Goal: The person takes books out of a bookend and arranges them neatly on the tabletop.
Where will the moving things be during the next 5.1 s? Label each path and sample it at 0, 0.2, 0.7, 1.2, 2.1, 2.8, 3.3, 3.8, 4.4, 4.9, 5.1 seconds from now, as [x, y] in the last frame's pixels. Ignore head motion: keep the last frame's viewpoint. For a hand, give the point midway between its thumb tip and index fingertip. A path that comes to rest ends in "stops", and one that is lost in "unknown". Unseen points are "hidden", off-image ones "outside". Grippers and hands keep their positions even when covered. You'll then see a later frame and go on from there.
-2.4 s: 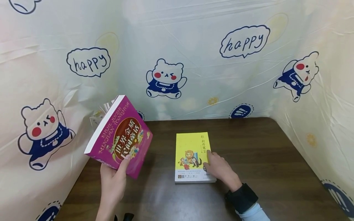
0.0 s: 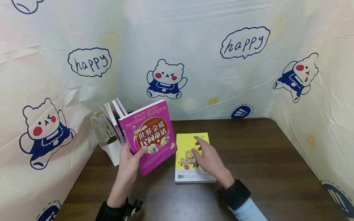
magenta book with red oval title: [149, 136] [150, 136] [151, 136] [151, 137] [154, 134] [157, 135] [164, 135] [169, 136] [178, 139] [183, 142] [185, 144]
left hand: [137, 140] [137, 140] [138, 139] [137, 138] [134, 136] [134, 134] [139, 134] [144, 135] [154, 138] [159, 140] [161, 141]
right hand: [188, 144] [181, 141] [171, 135] [166, 133] [168, 132] [171, 134] [176, 134] [181, 136] [188, 139] [193, 142] [195, 143]

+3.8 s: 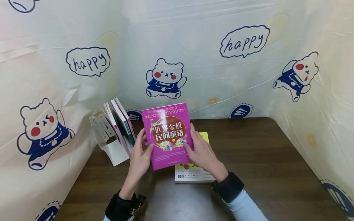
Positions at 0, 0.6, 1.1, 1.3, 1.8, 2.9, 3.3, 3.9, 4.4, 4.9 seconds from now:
magenta book with red oval title: [169, 136] [177, 139] [183, 142] [185, 143] [190, 148] [194, 153] stops
left hand: [143, 135] [153, 138] [159, 139] [161, 141] [166, 145] [174, 151] stops
right hand: [181, 135] [188, 139] [192, 141] [195, 143] [199, 147] [201, 152] [201, 152] stops

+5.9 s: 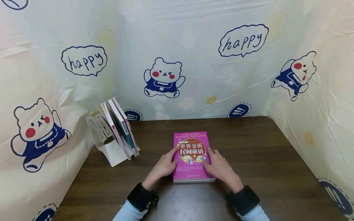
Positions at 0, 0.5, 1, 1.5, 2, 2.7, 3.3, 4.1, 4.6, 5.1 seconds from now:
left hand: [174, 153] [173, 158] [170, 160] [154, 153] [127, 147] [112, 137] [110, 134] [109, 131] [110, 132] [111, 135]

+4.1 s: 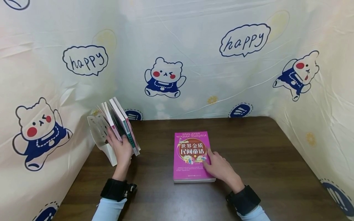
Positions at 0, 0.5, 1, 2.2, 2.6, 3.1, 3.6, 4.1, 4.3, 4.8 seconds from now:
pale pink illustrated storybook: [114, 130] [115, 132] [116, 135] [117, 136] [116, 137] [117, 140] [116, 142] [115, 143] stops
left hand: [110, 130] [111, 132] [112, 135] [112, 137] [112, 137] [112, 141] [112, 145] [111, 147] [110, 147] [109, 149]

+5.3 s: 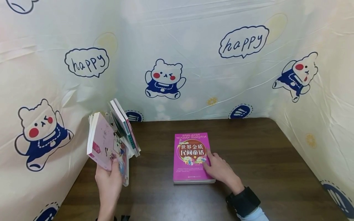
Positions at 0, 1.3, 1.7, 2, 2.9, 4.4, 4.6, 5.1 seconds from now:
pale pink illustrated storybook: [109, 149] [118, 149] [125, 147] [127, 147] [136, 143] [151, 137] stops
left hand: [105, 154] [113, 155] [119, 154] [121, 153] [130, 148] [143, 138] stops

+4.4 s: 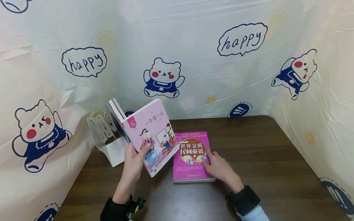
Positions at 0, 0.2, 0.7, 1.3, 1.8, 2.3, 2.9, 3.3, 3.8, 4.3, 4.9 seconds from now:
pale pink illustrated storybook: [150, 137] [152, 137] [153, 137] [157, 138] [160, 139] [163, 140] [163, 140] [164, 138] [165, 138] stops
right hand: [200, 157] [200, 157] [199, 155] [189, 142] [175, 135] [175, 135] [176, 135] stops

